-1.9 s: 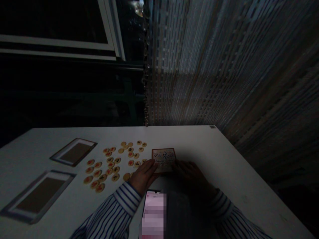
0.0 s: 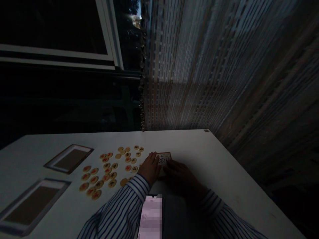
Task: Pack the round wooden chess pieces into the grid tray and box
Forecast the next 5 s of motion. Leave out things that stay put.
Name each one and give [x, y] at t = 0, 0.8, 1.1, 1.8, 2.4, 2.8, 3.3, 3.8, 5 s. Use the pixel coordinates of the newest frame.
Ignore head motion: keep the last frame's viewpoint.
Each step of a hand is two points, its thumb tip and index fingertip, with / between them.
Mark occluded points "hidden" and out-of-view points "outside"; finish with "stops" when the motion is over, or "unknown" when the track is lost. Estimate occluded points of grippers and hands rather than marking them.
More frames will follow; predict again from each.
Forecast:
left hand: [160, 165]/[159, 157] [160, 165]/[160, 156] [160, 166]/[160, 158] [157, 166]/[159, 158] [158, 169]/[157, 160] [153, 168]/[156, 164] [153, 165]/[154, 158] [151, 161]/[153, 158] [155, 161]/[153, 156]
right hand: [168, 179]/[165, 168] [167, 164]/[164, 155] [166, 165]/[164, 155] [163, 166]/[160, 156] [170, 169]/[167, 160] [170, 163]/[167, 158] [170, 163]/[167, 159] stops

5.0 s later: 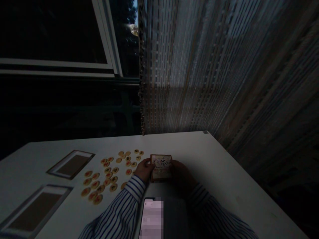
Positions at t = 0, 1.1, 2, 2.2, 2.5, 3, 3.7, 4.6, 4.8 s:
brown printed chess box: [161, 167] [162, 166] [168, 163] [172, 162] [180, 160] [191, 156] [196, 150] stops
left hand: [155, 164]/[153, 160] [154, 164]/[151, 159] [160, 161]/[161, 160] [163, 160]/[164, 159] [172, 157]/[171, 158] [184, 153]/[183, 154] [187, 147]/[185, 148] [190, 148]/[187, 149] [189, 148]/[186, 150]
right hand: [172, 165]/[168, 163] [173, 162]/[171, 158] [180, 159]/[174, 155] [183, 158]/[177, 154] [190, 156]/[185, 153] [201, 152]/[201, 152] [204, 147]/[204, 148] stops

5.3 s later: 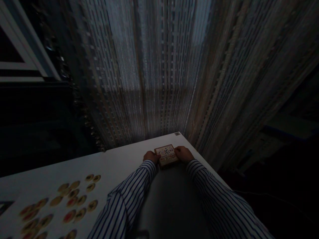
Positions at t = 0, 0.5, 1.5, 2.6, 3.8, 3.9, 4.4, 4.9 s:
left hand: [160, 156]/[156, 156] [166, 167]/[161, 153] [164, 168]/[162, 156] [164, 167]/[164, 158] stops
right hand: [175, 150]/[174, 151] [172, 162]/[170, 151] [175, 165]/[172, 152] [178, 163]/[174, 154] stops

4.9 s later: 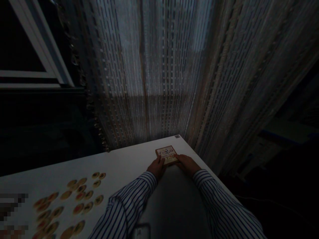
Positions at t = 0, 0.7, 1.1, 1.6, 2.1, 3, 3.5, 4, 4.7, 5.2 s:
left hand: [164, 168]/[164, 159] [164, 168]/[164, 159] [164, 168]/[165, 159] [156, 170]/[156, 159] [142, 173]/[142, 164] [92, 216]/[97, 203] outside/[77, 225] outside/[66, 229] outside/[51, 232] outside
right hand: [178, 165]/[174, 155] [178, 164]/[174, 156] [177, 164]/[174, 156] [178, 167]/[176, 155] [166, 181]/[164, 167] outside/[114, 230] outside outside/[105, 225] outside/[109, 223] outside/[105, 223]

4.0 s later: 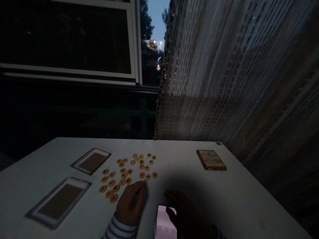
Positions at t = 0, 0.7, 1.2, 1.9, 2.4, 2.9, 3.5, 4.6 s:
left hand: [142, 192]/[144, 184] [136, 188]/[136, 182] [129, 201]/[131, 191] [86, 215]/[82, 205] [57, 226]/[42, 219] [60, 219]/[48, 218] [54, 222]/[47, 218] unknown
right hand: [170, 210]/[165, 194] [170, 213]/[167, 195] [171, 206]/[166, 193] [149, 195]/[143, 188] [119, 192]/[117, 192] [101, 187]/[104, 189] [87, 181]/[90, 184] [84, 181]/[86, 184]

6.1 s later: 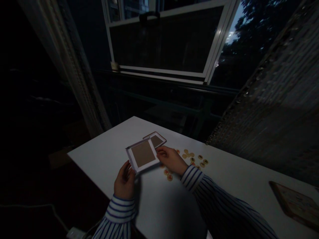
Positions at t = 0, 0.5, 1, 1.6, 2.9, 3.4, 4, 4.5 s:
white box tray with cardboard center: [143, 154] [154, 154] [163, 155] [175, 156] [201, 165] [212, 171] [227, 180] [235, 183]
left hand: [134, 169]/[129, 161] [145, 168]/[140, 160] [153, 168]/[148, 159] [165, 169]/[159, 158] [188, 175]/[182, 165] [198, 179]/[192, 167] [212, 185]/[207, 174] [220, 188]/[215, 178]
right hand: [158, 155]/[155, 151] [169, 157]/[165, 153] [178, 159]/[175, 154] [192, 164]/[189, 158] [221, 182]/[216, 172] [233, 190]/[228, 180] [252, 204]/[244, 189] [258, 208]/[251, 193]

